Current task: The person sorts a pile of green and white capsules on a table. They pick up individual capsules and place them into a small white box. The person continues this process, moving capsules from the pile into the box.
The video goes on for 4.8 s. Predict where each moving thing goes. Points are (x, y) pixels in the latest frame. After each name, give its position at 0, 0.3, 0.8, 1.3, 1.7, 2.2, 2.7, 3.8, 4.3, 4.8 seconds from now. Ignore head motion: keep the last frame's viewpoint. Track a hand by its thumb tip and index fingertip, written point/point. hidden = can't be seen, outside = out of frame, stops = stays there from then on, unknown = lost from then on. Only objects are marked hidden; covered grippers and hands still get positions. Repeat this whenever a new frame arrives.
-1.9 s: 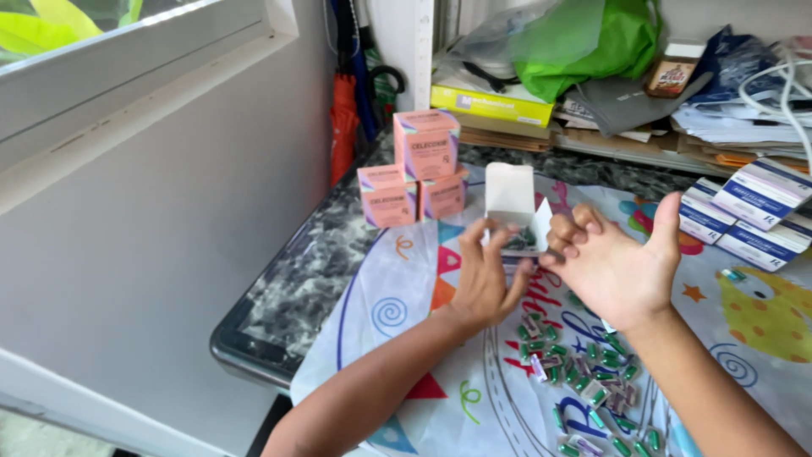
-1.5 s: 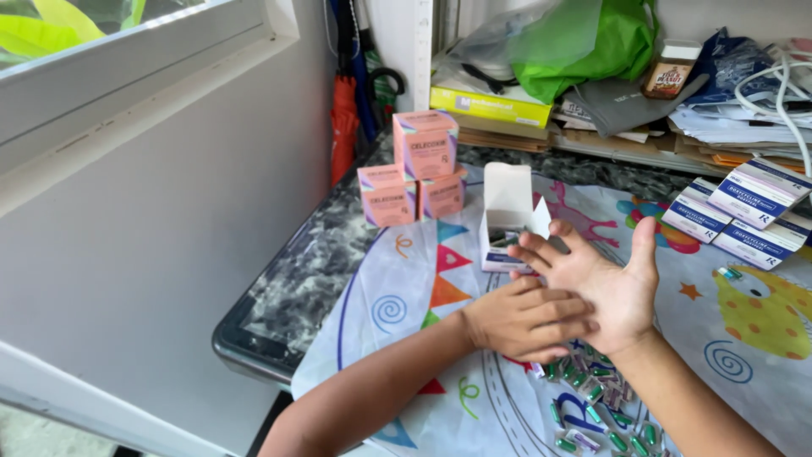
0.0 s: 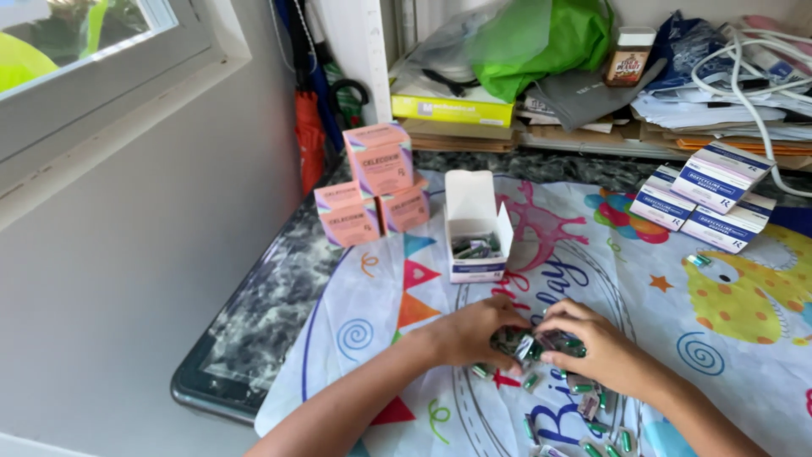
bunch of green blister capsules: (528, 345) (531, 334) (524, 328) (511, 305) (519, 306) (494, 260) (467, 234) hidden hidden hidden
left hand: (514, 385)/(529, 331) (522, 351)/(529, 321) (519, 338)/(530, 316) (513, 312)/(515, 303) (527, 317)/(531, 302) (503, 270)/(506, 261) (468, 233)/(466, 217) (480, 235)/(477, 219) (501, 254)/(505, 221) (538, 323)/(545, 305)
right hand: (546, 365)/(536, 334) (552, 344)/(540, 325) (552, 338)/(541, 320) (548, 324)/(542, 310) (551, 324)/(544, 308) (551, 320)/(542, 305) (550, 321)/(542, 305) (545, 325)/(537, 309) (554, 320)/(545, 302) (560, 319)/(551, 296)

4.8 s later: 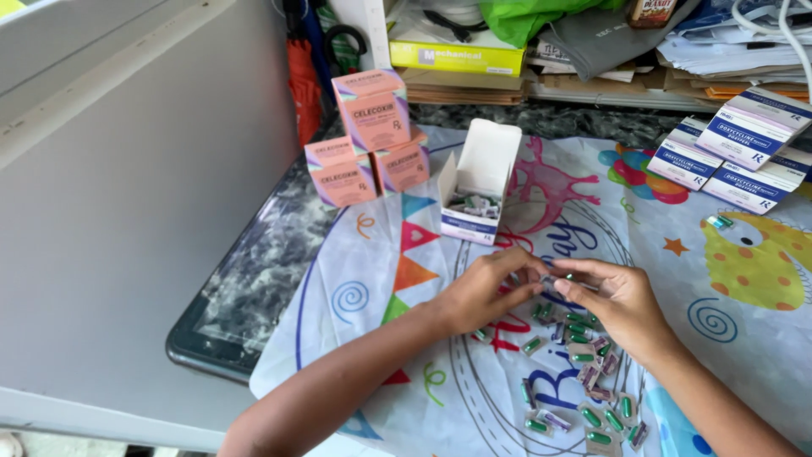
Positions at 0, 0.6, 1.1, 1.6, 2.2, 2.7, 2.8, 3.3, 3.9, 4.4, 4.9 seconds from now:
open white and blue medicine box: (477, 194) (477, 194) (477, 194) (477, 194) (479, 197) (505, 211) stops
green capsule in blister: (549, 282) (546, 279) (543, 283) (511, 237) (480, 213) hidden hidden hidden hidden hidden hidden
green capsule in blister: (571, 277) (565, 278) (558, 287) (567, 274) (563, 281) (543, 285) (542, 283) (544, 279) (505, 223) hidden hidden
left hand: (538, 292)/(547, 274) (535, 290)/(546, 271) (534, 280)/(540, 275) (512, 256)/(518, 241) (473, 233)/(477, 218) (534, 300)/(546, 270) (532, 298)/(547, 273) (527, 291)/(535, 281) (499, 237)/(500, 231) (500, 273)/(478, 269) (508, 329)/(511, 312)
right hand: (563, 288)/(555, 263) (564, 288)/(553, 269) (553, 295)/(544, 280) (566, 282)/(552, 272) (557, 291)/(542, 276) (555, 288)/(534, 274) (559, 285)/(530, 275) (562, 287)/(543, 271) (583, 267)/(569, 252) (566, 339)/(545, 303) (551, 347)/(533, 303)

